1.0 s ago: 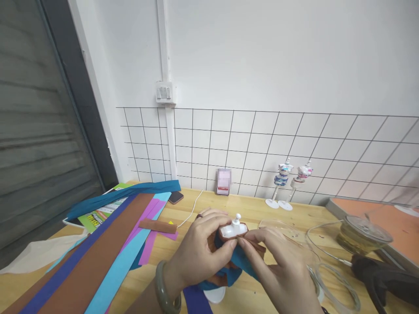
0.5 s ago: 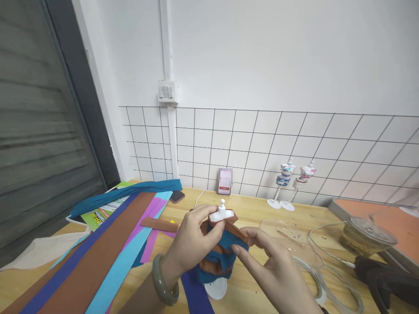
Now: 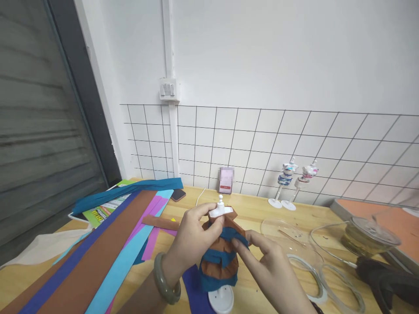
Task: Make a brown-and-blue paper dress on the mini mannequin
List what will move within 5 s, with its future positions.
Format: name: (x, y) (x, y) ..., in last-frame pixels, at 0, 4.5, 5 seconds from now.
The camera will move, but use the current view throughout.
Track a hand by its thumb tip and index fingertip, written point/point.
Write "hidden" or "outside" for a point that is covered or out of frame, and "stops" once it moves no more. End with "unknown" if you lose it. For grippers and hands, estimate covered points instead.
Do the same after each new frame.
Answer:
mini mannequin in brown-and-blue paper dress: (221, 253) (273, 274) (239, 273)
left hand: (224, 216)/(231, 210) (215, 221)/(230, 216) (218, 220)/(222, 223)

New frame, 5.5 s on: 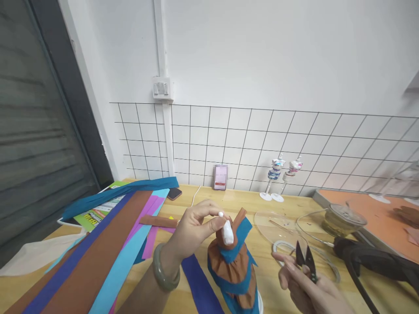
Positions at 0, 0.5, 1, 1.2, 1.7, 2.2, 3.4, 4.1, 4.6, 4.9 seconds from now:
mini mannequin in brown-and-blue paper dress: (234, 266) (230, 266) (228, 267) (226, 262) (229, 218) (225, 209) (248, 215) (273, 216) (253, 212) (250, 213)
black and yellow thread snips: (308, 266) (275, 237) (268, 238) (277, 244) (279, 268) (287, 271) (287, 268) (306, 275) (289, 274) (285, 276)
left hand: (226, 217)/(230, 224) (222, 213)/(227, 220) (223, 214)/(228, 221) (218, 210)/(223, 215) (232, 225)/(243, 228) (253, 262)/(264, 259) (267, 276)/(278, 281) (277, 269)/(282, 283) (279, 267)/(279, 274) (278, 262)/(281, 258)
right hand: (283, 256)/(280, 279) (254, 229)/(248, 223) (243, 236)/(240, 232) (261, 233)/(248, 236) (263, 257)/(253, 267) (262, 258)/(272, 298) (269, 259)/(273, 280) (280, 261)/(282, 286) (270, 267)/(270, 285) (264, 266)/(266, 292)

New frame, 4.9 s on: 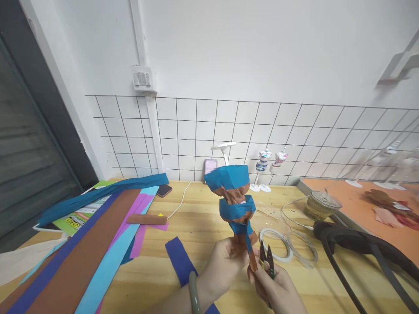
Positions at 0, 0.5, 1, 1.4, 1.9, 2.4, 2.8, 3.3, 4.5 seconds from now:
mini mannequin in brown-and-blue paper dress: (236, 205) (219, 200) (214, 202) (214, 203) (215, 204) stops
black and yellow thread snips: (267, 263) (253, 254) (245, 246) (245, 245) (245, 244) stops
left hand: (260, 250)/(264, 246) (245, 238)/(245, 239) (245, 237)/(245, 232) (246, 238)/(249, 236) (246, 240)/(248, 240) (248, 240)/(249, 236) (248, 241)/(252, 239) (251, 244)/(253, 241) (248, 242)/(250, 239)
right hand: (248, 255)/(251, 279) (254, 262)/(251, 247) (245, 252)/(245, 240) (242, 251)/(243, 238) (243, 250)/(242, 237) (242, 250)/(244, 237) (241, 248)/(247, 254) (242, 247)/(245, 247) (244, 249)/(247, 251)

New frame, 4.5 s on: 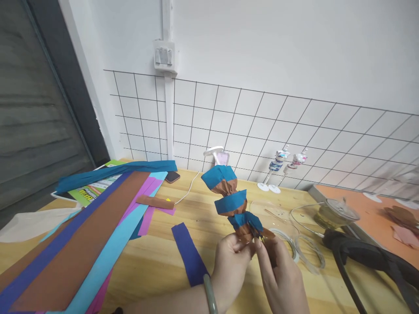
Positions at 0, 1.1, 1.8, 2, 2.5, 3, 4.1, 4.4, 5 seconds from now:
mini mannequin in brown-and-blue paper dress: (230, 201) (231, 204) (227, 229) stops
black and yellow thread snips: (259, 238) (268, 255) (256, 266) (254, 265) (251, 263) (248, 270) (241, 258) (239, 256) (243, 259)
left hand: (263, 240)/(263, 237) (262, 245)/(262, 248) (253, 267)/(257, 279) (253, 271)/(241, 261) (219, 237)/(236, 246) (225, 241)/(233, 245) (228, 247)/(238, 253) stops
right hand: (257, 245)/(258, 247) (261, 256)/(261, 236) (255, 273)/(249, 252) (253, 272)/(248, 250) (254, 275)/(249, 251) (249, 280)/(245, 256) (241, 263)/(238, 251) (243, 266)/(235, 253) (244, 266)/(239, 247)

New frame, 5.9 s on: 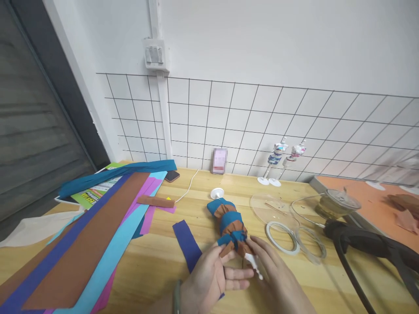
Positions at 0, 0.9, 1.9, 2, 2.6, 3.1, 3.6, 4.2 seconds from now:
mini mannequin in brown-and-blue paper dress: (231, 226) (232, 225) (231, 212) (230, 212) (230, 215) stops
black and yellow thread snips: (270, 256) (271, 266) (269, 263) stops
small brown-and-blue paper offcut: (225, 243) (224, 243) (191, 210) (189, 212) (192, 209) (189, 205) (213, 185) (196, 208)
left hand: (224, 240)/(242, 246) (224, 239)/(242, 242) (189, 215)/(189, 220) (184, 218)/(186, 220) (194, 209)/(190, 217) (190, 203)/(187, 200) (210, 185)/(210, 180) (198, 198)/(196, 193)
right hand: (260, 266)/(246, 242) (259, 256)/(257, 232) (252, 187)/(253, 173) (250, 189)/(251, 174) (250, 196)/(248, 183) (252, 196)/(249, 185) (252, 197)/(250, 183) (250, 199)/(247, 186)

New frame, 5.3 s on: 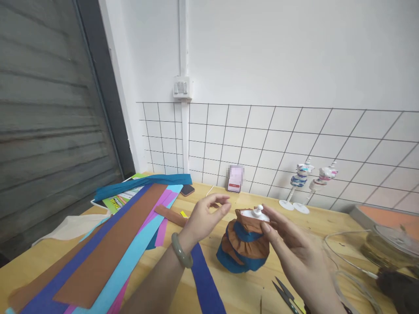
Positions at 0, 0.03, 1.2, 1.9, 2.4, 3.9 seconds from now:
mini mannequin in brown-and-blue paper dress: (244, 242) (244, 242) (246, 238) (244, 246) (234, 240) (241, 246)
left hand: (227, 203)/(227, 198) (229, 205)/(231, 199) (235, 217)/(242, 216) (244, 216)/(247, 203) (228, 200)/(233, 202) (237, 209)/(245, 210)
right hand: (264, 225)/(260, 207) (264, 224)/(260, 207) (261, 227)/(260, 209) (251, 235)/(250, 212) (267, 223)/(261, 214) (254, 223)/(250, 237)

